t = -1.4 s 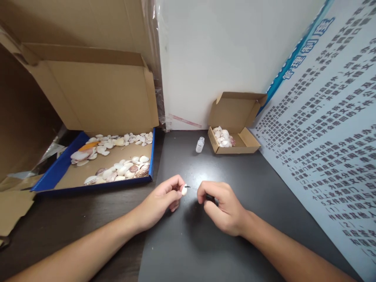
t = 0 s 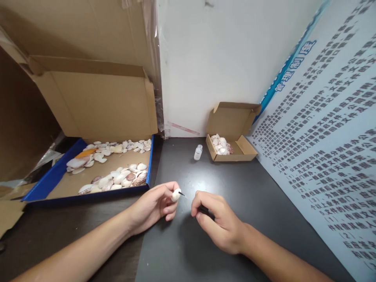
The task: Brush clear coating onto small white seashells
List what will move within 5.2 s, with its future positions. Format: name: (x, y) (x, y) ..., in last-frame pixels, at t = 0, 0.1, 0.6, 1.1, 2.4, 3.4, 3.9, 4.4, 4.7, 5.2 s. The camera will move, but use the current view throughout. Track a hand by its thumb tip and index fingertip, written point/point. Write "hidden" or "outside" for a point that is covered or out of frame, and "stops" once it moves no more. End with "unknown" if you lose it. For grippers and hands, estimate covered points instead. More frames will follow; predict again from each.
right hand: (201, 216)/(197, 220) (199, 218)/(194, 224) (200, 214)/(197, 219) (199, 212)/(193, 217) (201, 214)/(199, 222) (201, 220)/(198, 226) stops

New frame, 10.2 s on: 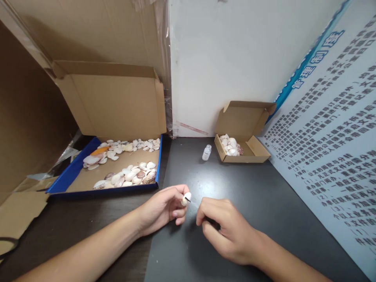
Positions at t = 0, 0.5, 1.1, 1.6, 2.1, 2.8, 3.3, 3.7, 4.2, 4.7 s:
small black-handled coating brush: (202, 212) (204, 213) (208, 215) (206, 212) (208, 208) (207, 212) (209, 210) (206, 217) (207, 215) (209, 214)
right hand: (209, 223)/(205, 231) (208, 220)/(203, 229) (212, 224)/(212, 233) (211, 222)/(209, 232) (211, 216)/(213, 225) (213, 222)/(209, 231) (213, 218)/(214, 229) (211, 226)/(209, 237) (212, 223)/(213, 234) (213, 222)/(216, 233)

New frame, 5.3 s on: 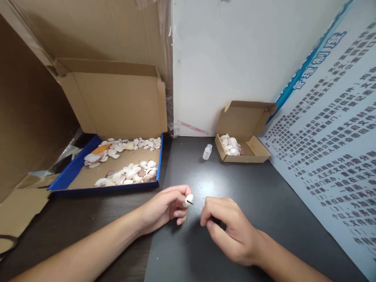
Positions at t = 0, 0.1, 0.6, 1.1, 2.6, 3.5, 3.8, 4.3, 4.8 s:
right hand: (212, 223)/(210, 233) (209, 222)/(210, 229) (211, 223)/(212, 232) (211, 220)/(214, 226) (214, 216)/(214, 229) (211, 218)/(211, 232) (213, 217)/(215, 230) (211, 214)/(214, 225) (212, 215)/(217, 228)

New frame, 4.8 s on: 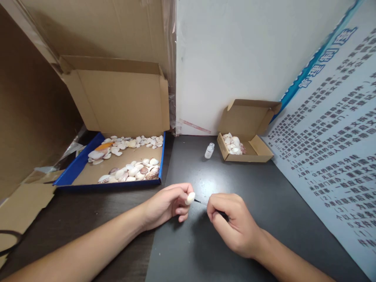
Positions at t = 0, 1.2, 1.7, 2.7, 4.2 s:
right hand: (214, 213)/(219, 226) (214, 210)/(215, 222) (213, 215)/(212, 228) (212, 214)/(213, 225) (213, 215)/(213, 229)

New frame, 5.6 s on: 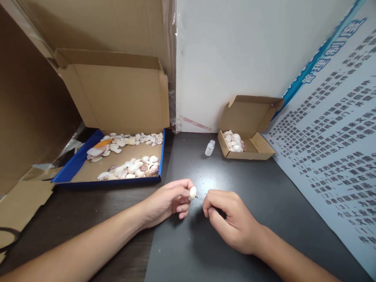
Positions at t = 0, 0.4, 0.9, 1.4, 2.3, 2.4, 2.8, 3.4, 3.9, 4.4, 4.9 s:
right hand: (212, 211)/(212, 223) (211, 208)/(214, 220) (212, 210)/(212, 222) (211, 207)/(212, 219) (214, 206)/(217, 220) (213, 211)/(214, 225) (214, 210)/(215, 223) (208, 205)/(219, 217) (208, 205)/(216, 217) (210, 211)/(216, 224) (210, 210)/(218, 224)

